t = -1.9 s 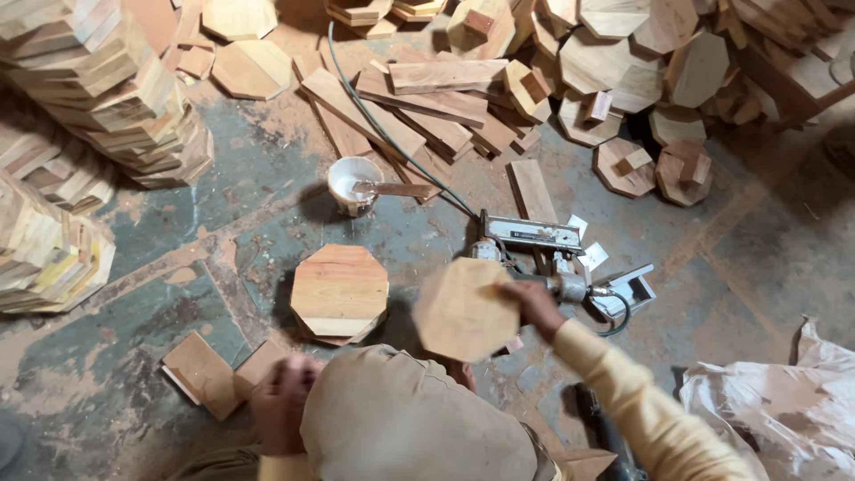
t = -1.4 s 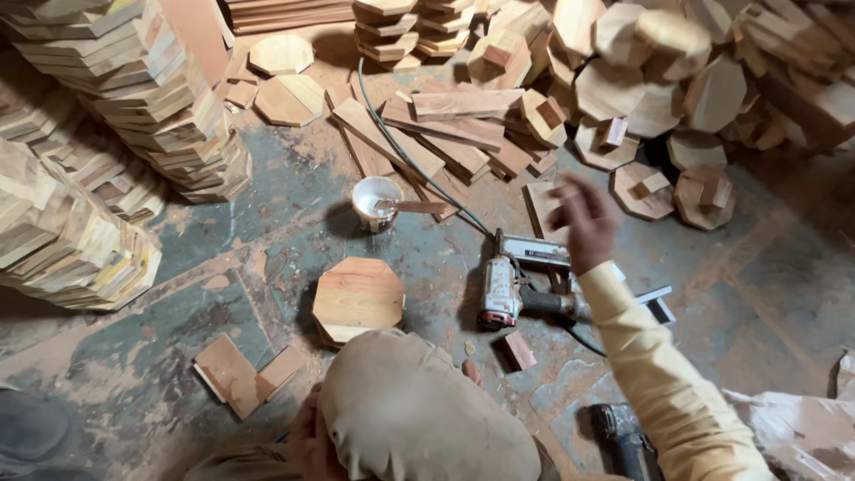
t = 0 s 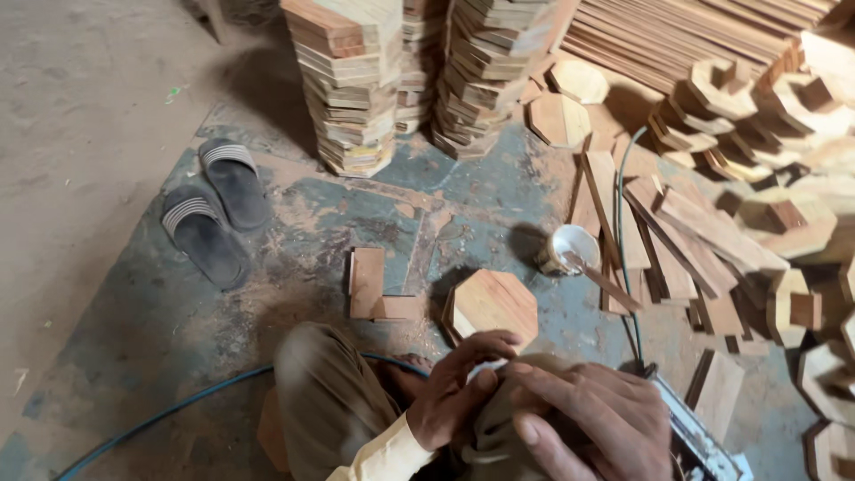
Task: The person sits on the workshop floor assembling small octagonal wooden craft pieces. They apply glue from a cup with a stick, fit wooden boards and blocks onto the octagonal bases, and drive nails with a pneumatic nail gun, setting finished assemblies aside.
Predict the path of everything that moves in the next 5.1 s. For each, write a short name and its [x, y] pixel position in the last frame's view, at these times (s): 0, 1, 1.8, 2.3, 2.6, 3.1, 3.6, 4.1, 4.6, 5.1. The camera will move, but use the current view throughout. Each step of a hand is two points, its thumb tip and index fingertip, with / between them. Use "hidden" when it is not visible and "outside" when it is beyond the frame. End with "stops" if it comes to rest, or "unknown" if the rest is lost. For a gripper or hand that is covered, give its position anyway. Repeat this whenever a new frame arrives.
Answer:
reddish-streaked octagonal wooden board: [494, 310] [494, 310] [519, 360] [500, 322] [480, 339] [484, 337] [512, 332] [501, 311] [500, 323] [503, 311]
left hand: [488, 375]/[507, 356] [454, 364]/[445, 369] [466, 363]/[465, 358] [445, 328]/[448, 330] [444, 336]/[442, 333] [444, 333]/[446, 339] [452, 335]/[459, 334] [451, 323]/[459, 324] [463, 349]/[459, 324] [458, 325]/[458, 308]
right hand: [521, 422]/[528, 368] [639, 351]/[642, 320] [561, 373]/[551, 369] [525, 376]/[525, 339] [488, 403]/[487, 365] [494, 402]/[499, 364] [574, 351]/[560, 348] [478, 363]/[475, 344] [536, 373]/[546, 368] [538, 374]/[545, 368]

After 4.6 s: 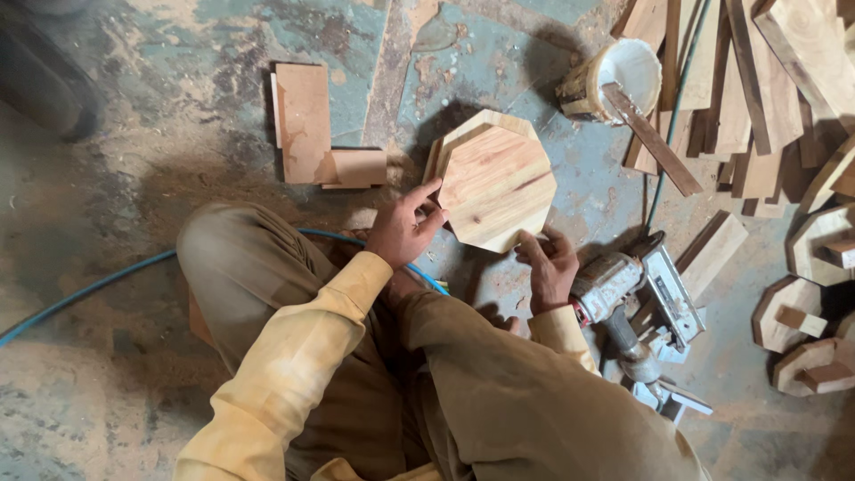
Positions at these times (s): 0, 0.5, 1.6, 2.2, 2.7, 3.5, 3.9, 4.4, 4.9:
reddish-streaked octagonal wooden board: [496, 188] [502, 172] [488, 180] [506, 173] stops
L-shaped wooden template: [311, 134] [311, 134] [311, 134] [353, 159] [453, 182] [460, 179] [462, 178] [453, 179] [435, 164]
left hand: [443, 213]/[439, 180] [439, 184]/[439, 158] [354, 126]/[321, 91] [362, 143]/[318, 123] [451, 184]/[412, 146] [452, 178]/[418, 138] [459, 177]/[426, 133] [463, 165]/[420, 126] [439, 162]/[403, 127]
right hand: [525, 235]/[536, 225] [527, 235]/[535, 224] [516, 203]/[543, 178] [510, 255]/[523, 236] [493, 254]/[528, 225] [480, 252]/[533, 205] [477, 249]/[536, 204] [477, 248]/[532, 209] [529, 363]/[558, 357]

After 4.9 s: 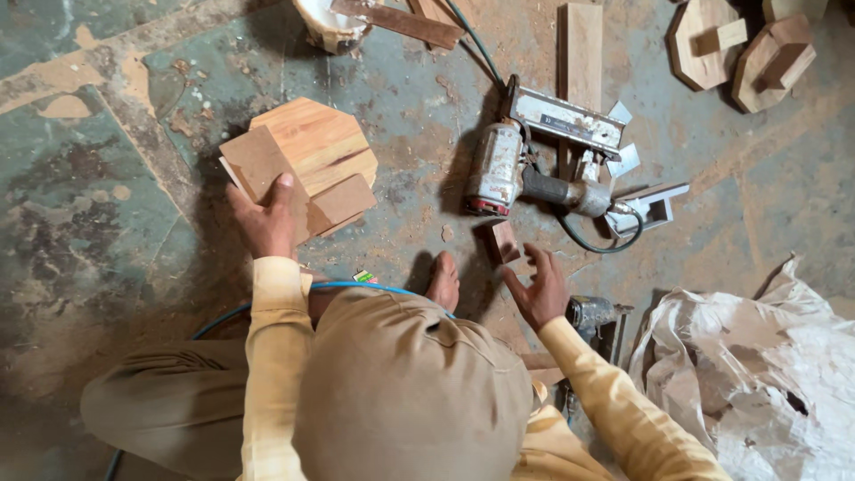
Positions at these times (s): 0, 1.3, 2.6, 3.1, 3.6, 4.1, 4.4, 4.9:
L-shaped wooden template: [281, 184] [285, 206] stops
small dark wooden block: [501, 242] [342, 177] [281, 209] [248, 215] [199, 238] [194, 219] [203, 203] [147, 217]
wooden glue stick: [397, 21] [397, 21] [434, 24] [453, 72] [396, 88] [332, 149] [316, 147] [298, 153]
left hand: [287, 178]/[241, 173] [350, 181]/[329, 145] [273, 206]/[287, 176] [251, 204]/[262, 168] [199, 202]/[234, 181] [187, 192]/[213, 164] [201, 186]/[220, 154] [163, 186]/[169, 134]
right hand: [504, 270]/[526, 246] [361, 205]/[373, 155] [470, 33]/[462, 37] [499, 102]/[485, 104] [480, 138]/[457, 122] [422, 166]/[392, 152] [406, 168]/[379, 139] [421, 202]/[375, 174]

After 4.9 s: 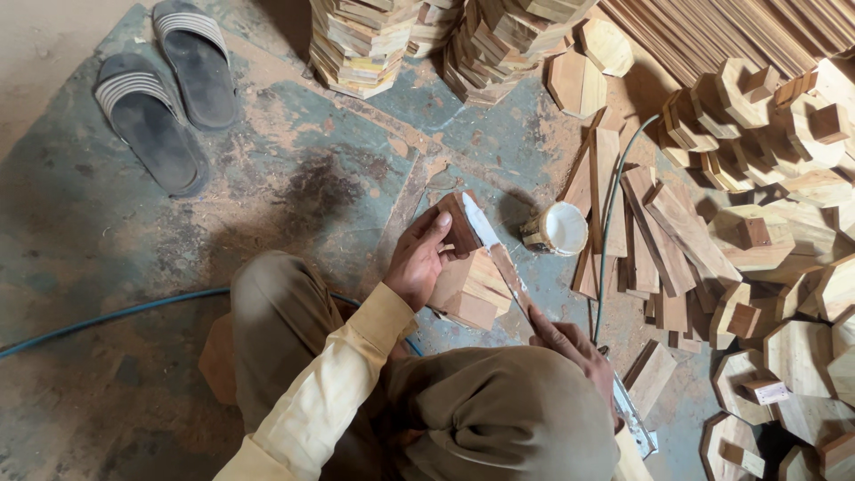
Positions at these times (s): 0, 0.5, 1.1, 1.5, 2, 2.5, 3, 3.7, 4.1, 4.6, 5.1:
L-shaped wooden template: [452, 287] [452, 287] [452, 287] [452, 287] [452, 287] [452, 274] [456, 277] [459, 271] stops
small dark wooden block: [461, 223] [464, 236] [437, 235] [445, 269] [475, 283] [494, 286] [484, 277] stops
wooden glue stick: [505, 265] [520, 265] [584, 283] [569, 253] [581, 267] stops
left hand: [446, 216]/[462, 202] [447, 228]/[459, 211] [416, 229]/[430, 223] [428, 261]/[436, 260] [482, 280]/[455, 247] [444, 280]/[426, 251] [451, 293]/[432, 258] stops
right hand: [536, 351]/[532, 311] [560, 335]/[555, 297] [608, 340]/[603, 313] [575, 273]/[577, 258] [476, 318]/[502, 256] [491, 317]/[510, 270] [484, 310]/[499, 263] stops

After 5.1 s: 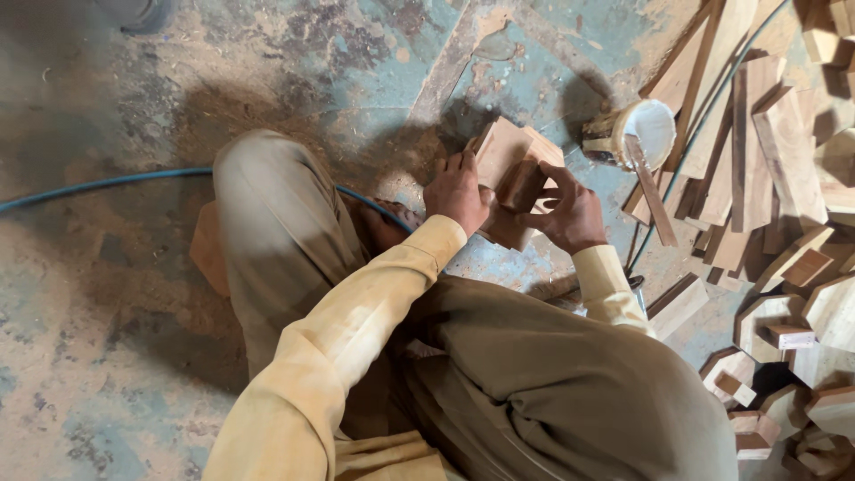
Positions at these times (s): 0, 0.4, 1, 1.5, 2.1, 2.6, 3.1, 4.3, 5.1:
L-shaped wooden template: [497, 174] [490, 185] [499, 172] [516, 169] [530, 170] [529, 164] [520, 167] [511, 165] [529, 173]
pneumatic nail gun: [639, 326] [639, 326] [639, 326] [639, 326] [639, 326] [639, 326] [639, 326] [639, 326] [615, 328]
left hand: [488, 193]/[470, 153] [490, 185]/[475, 152] [483, 192]/[468, 153] [509, 191]/[460, 145] [520, 195]/[452, 145] [514, 194]/[451, 147] [516, 201]/[458, 146] [522, 195]/[460, 141] [508, 196]/[452, 150]
right hand: [519, 221]/[543, 166] [519, 218]/[555, 155] [460, 238]/[522, 170] [479, 230]/[529, 169] [476, 245]/[557, 195] [485, 239]/[558, 193] [488, 236]/[557, 189] [491, 243]/[547, 190] [556, 339]/[609, 308]

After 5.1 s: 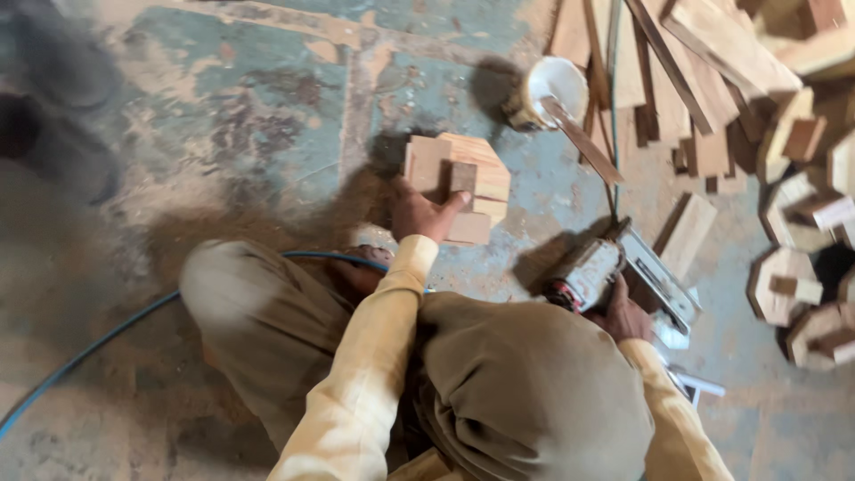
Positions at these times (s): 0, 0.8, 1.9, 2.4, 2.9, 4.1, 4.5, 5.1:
L-shaped wooden template: [430, 179] [441, 174] [449, 167] stops
small dark wooden block: [462, 184] [471, 183] stops
pneumatic nail gun: [619, 278] [586, 197] [510, 170] [512, 166] [539, 188] [533, 173] [542, 177] [544, 179]
left hand: [465, 198]/[402, 178] [477, 195]/[408, 172] [487, 196]/[416, 173] [481, 185]/[412, 163] [482, 194]/[410, 171] [484, 195]/[410, 172] [496, 196]/[405, 168] [494, 197]/[411, 168]
right hand: [579, 309]/[618, 259] [608, 232]/[604, 227] [554, 200]/[553, 204] [544, 191]/[563, 204] [565, 223]/[568, 223] [568, 210]/[571, 213] [576, 218]/[582, 223] [580, 219]/[583, 217]

